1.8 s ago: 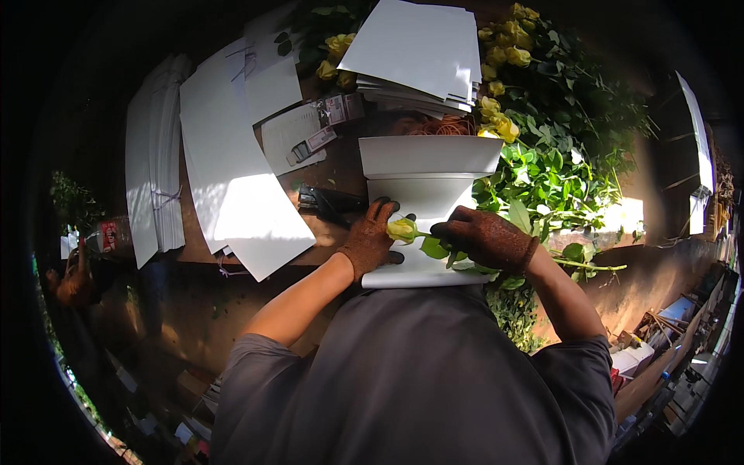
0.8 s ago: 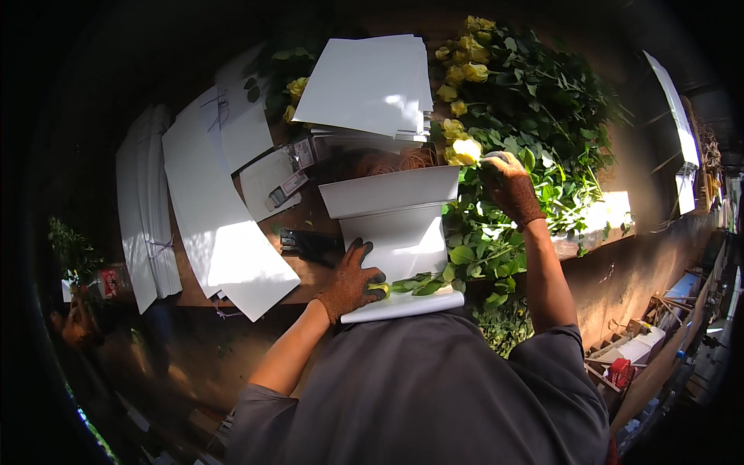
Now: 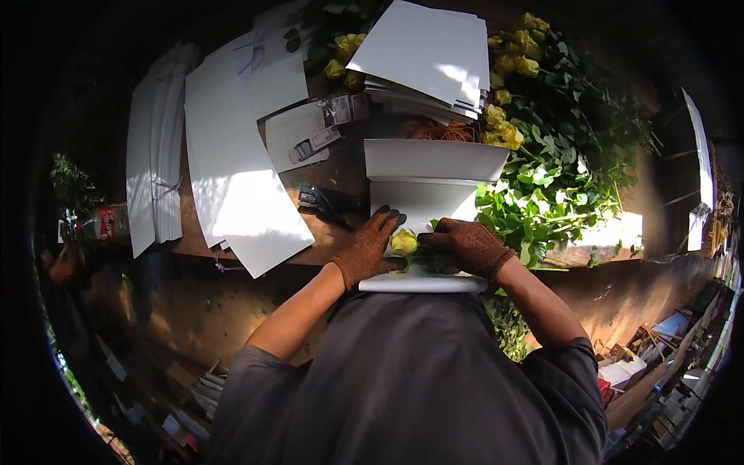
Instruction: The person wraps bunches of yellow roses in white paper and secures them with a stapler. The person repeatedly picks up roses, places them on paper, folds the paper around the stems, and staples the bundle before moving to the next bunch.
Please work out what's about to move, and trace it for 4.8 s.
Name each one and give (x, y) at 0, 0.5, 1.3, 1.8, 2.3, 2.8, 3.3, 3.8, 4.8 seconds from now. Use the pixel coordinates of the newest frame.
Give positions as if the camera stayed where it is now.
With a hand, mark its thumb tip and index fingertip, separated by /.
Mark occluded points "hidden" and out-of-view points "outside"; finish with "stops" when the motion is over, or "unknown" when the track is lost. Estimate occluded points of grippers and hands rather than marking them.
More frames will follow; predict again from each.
yellow rose: hidden (498, 155) (412, 224) (397, 239) hidden hidden hidden hidden hidden
yellow rose: hidden hidden hidden hidden (594, 151) (496, 226) (399, 218) stops
yellow rose: hidden hidden hidden hidden hidden hidden hidden (498, 142) (456, 184)
left hand: (401, 262)/(402, 226) (395, 269)/(405, 240) (402, 253)/(400, 211) (400, 257)/(404, 224) (400, 239)/(402, 220) (403, 237)/(396, 208) stops
right hand: (444, 253)/(426, 239) (504, 185)/(504, 182) (447, 235)/(438, 223) (484, 203)/(486, 202) (591, 162)/(590, 137) (537, 227)/(523, 202) (419, 230)/(415, 221) (539, 160)/(538, 149) (525, 198)/(507, 172)

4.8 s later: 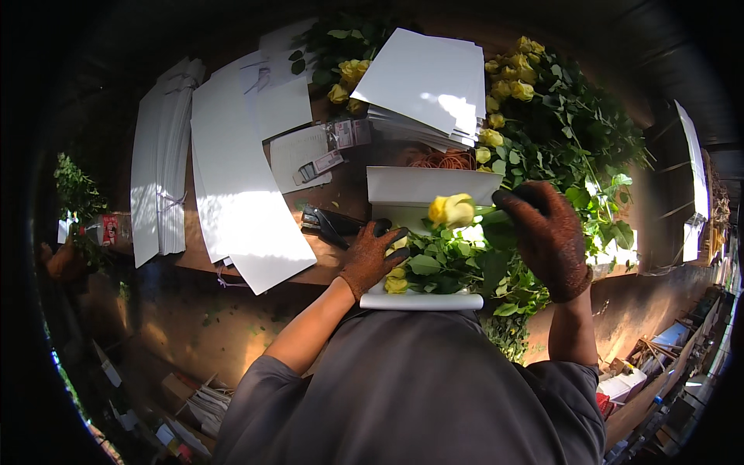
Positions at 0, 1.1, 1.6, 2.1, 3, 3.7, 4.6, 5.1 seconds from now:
white corrugated wrapping sheet: (418, 223) (418, 223) (425, 285) (431, 199) (425, 202) stops
yellow rose: (455, 210) (391, 216) hidden hidden hidden hidden hidden hidden
left hand: (403, 259)/(400, 230) (397, 254)/(393, 218) (406, 247)/(400, 212) (394, 239)/(393, 217) (397, 286)/(419, 248) (393, 291)/(412, 250) (401, 290)/(418, 251) (401, 290)/(414, 253)
right hand: (519, 223)/(502, 199) (479, 294)/(475, 274) (454, 344)/(461, 334) (420, 276)/(421, 226) (419, 306)/(411, 293) (587, 132)/(588, 125) (465, 261)/(461, 236) (447, 265)/(437, 246)

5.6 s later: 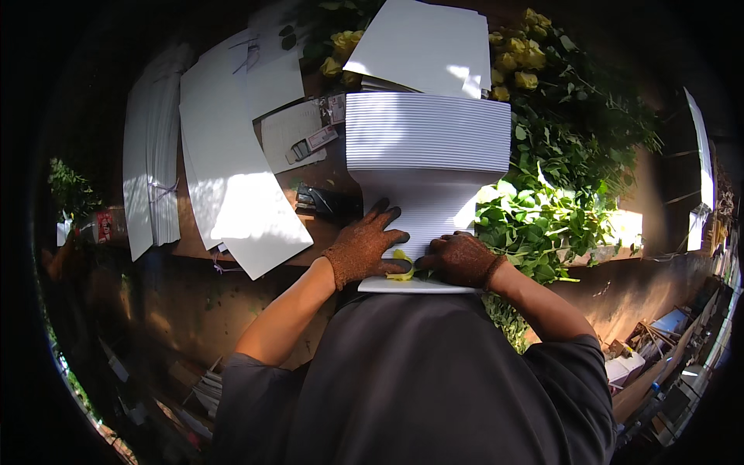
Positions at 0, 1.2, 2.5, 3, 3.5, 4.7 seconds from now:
yellow rose: hidden hidden (422, 231) (399, 244) hidden hidden
yellow rose: hidden hidden hidden hidden (533, 123) (400, 225)
left hand: (396, 269)/(404, 238) (397, 274)/(405, 225) (398, 261)/(406, 230) (395, 264)/(402, 232) (394, 252)/(400, 231) (393, 250)/(394, 216)
right hand: (436, 273)/(421, 267) (443, 259)/(430, 242) (471, 239)/(456, 223) (431, 249)/(427, 243) (548, 146)/(550, 130) (502, 169)/(506, 169)

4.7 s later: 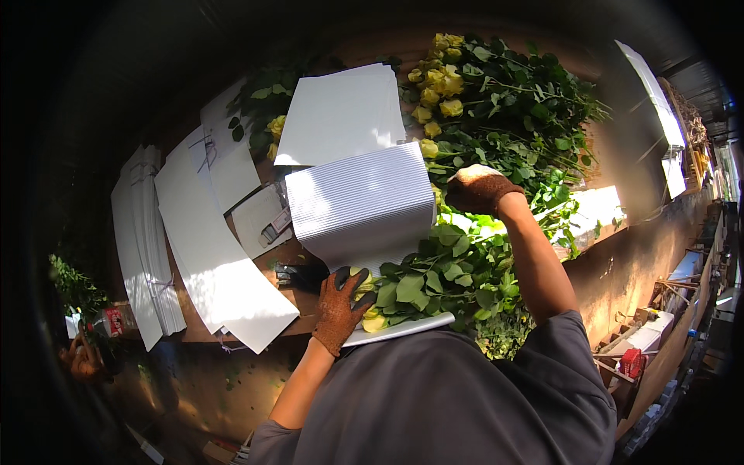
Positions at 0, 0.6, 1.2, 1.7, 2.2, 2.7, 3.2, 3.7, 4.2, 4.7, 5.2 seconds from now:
white corrugated wrapping sheet: (366, 230) (366, 230) (366, 230) (366, 230) (365, 271) (379, 287) (380, 272) stops
yellow rose: hidden (495, 123) (354, 259) (353, 260) hidden hidden hidden hidden hidden hidden hidden
yellow rose: hidden hidden hidden hidden hidden hidden hidden (439, 136) (368, 299) (375, 322) (373, 322)
left hand: (369, 302)/(362, 273) (372, 300)/(365, 272) (376, 299)/(368, 270) (379, 297)/(363, 267) (378, 288)/(367, 264) (350, 292)/(343, 266) (376, 329)/(383, 292) (376, 327)/(384, 289) (376, 319)/(382, 285) (376, 330)/(371, 309) (374, 330)/(369, 309)
right hand: (449, 204)/(455, 201) (509, 137)/(512, 123) (388, 267)/(375, 257) (381, 271)/(369, 256) (412, 253)/(405, 247) (386, 313)/(373, 269) (404, 264)/(404, 256) (460, 162)/(459, 153) (422, 304)/(401, 292) (408, 316)/(399, 310) (448, 162)/(445, 151)

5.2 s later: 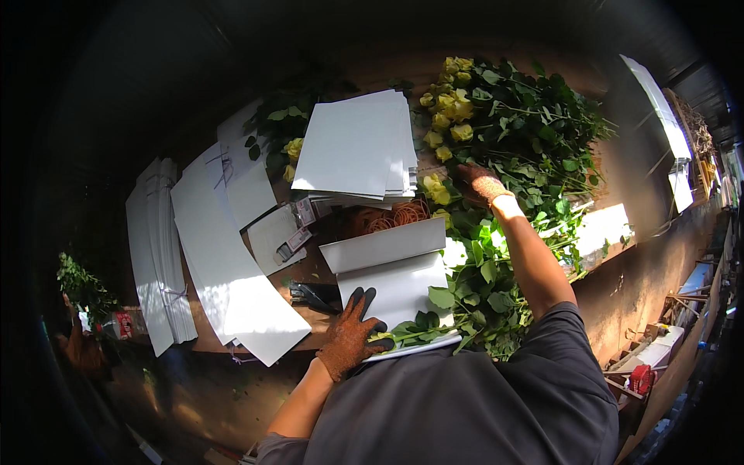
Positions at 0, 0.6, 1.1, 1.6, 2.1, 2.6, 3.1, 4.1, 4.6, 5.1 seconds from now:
yellow rose: (436, 187) (480, 165) (380, 313) (420, 323) (381, 323) (381, 330) stops
yellow rose: hidden hidden hidden hidden hidden (426, 189) (430, 193) (370, 305) stops
left hand: (383, 347)/(379, 327) (388, 344)/(382, 326) (391, 342)/(376, 296) (391, 342)/(372, 291) (393, 342)/(375, 292) (387, 347)/(389, 316) (382, 334)/(388, 313) (389, 328)/(358, 282) (382, 332)/(380, 301) (378, 319)/(382, 298)
right hand: (457, 184)/(455, 173) (499, 177)/(494, 167) (412, 323)/(399, 308) (434, 316)/(417, 305) (409, 329)/(401, 320) (437, 239)/(434, 240) (464, 200)/(452, 187) (413, 313)/(394, 301) (458, 219)/(458, 209) (470, 226)/(469, 212)

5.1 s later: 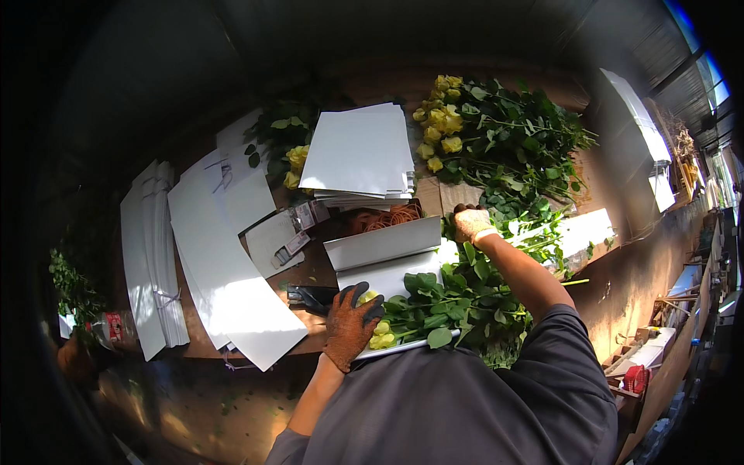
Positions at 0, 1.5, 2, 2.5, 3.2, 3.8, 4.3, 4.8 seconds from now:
white paper sheet: (356, 150) (356, 150) (356, 150) (356, 150) (356, 150) (356, 150) (356, 160) (393, 304)
yellow rose: (449, 227) (423, 244) (366, 285) (364, 290) (364, 290) (364, 290) (364, 290) hidden
yellow rose: hidden hidden (437, 205) (435, 204) (366, 270) (355, 275) (355, 275) hidden
left hand: (376, 319)/(379, 298) (378, 316)/(379, 296) (382, 314)/(369, 279) (379, 314)/(371, 284) (384, 313)/(376, 284) (381, 313)/(364, 277) (382, 309)/(363, 272) (373, 296)/(362, 271)
right hand: (459, 233)/(457, 221) (460, 230)/(438, 215) (391, 298)/(392, 287) (459, 207)/(458, 200) (394, 281)/(380, 265) (368, 241)/(356, 205) (385, 201)/(371, 182) (416, 282)/(405, 260)

